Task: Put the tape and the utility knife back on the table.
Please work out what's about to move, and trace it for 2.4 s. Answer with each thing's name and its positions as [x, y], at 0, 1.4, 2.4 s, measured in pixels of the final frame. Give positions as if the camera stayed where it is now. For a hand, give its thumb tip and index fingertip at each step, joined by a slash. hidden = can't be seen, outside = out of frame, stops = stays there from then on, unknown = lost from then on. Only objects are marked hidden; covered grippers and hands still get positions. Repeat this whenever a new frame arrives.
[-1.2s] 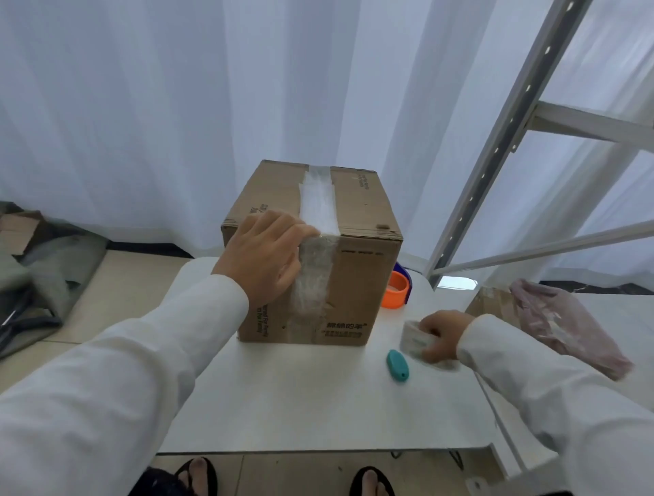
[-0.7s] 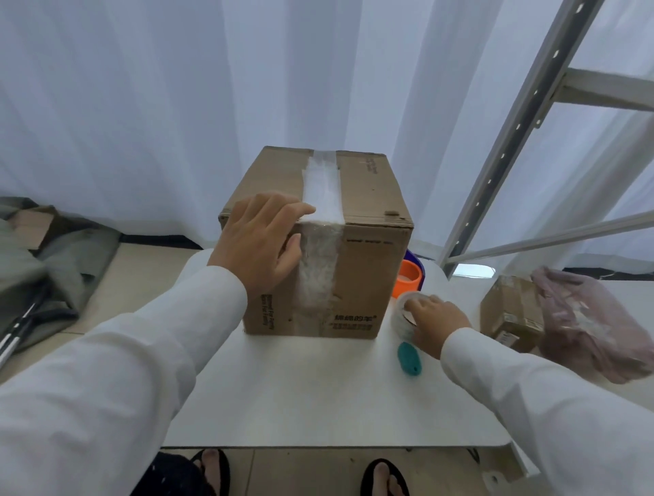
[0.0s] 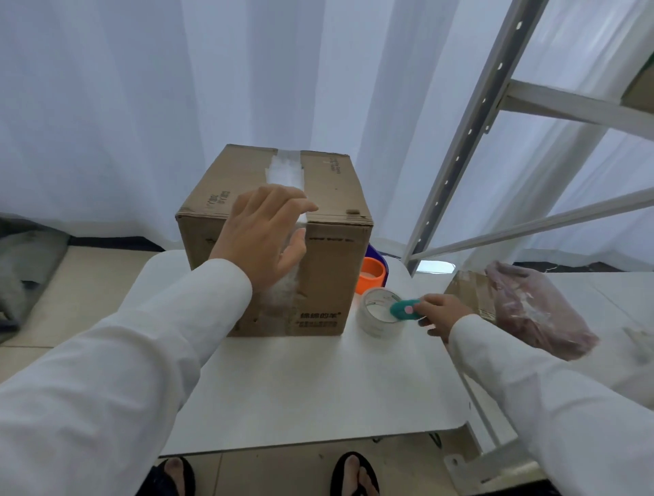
teal utility knife: [408, 309] [415, 356] [405, 354]
left hand: [300, 229]/[307, 205] [307, 243]/[301, 211] [308, 242]/[304, 216]
right hand: [406, 305]/[408, 303] [374, 324]/[382, 320] [404, 340]/[412, 344]

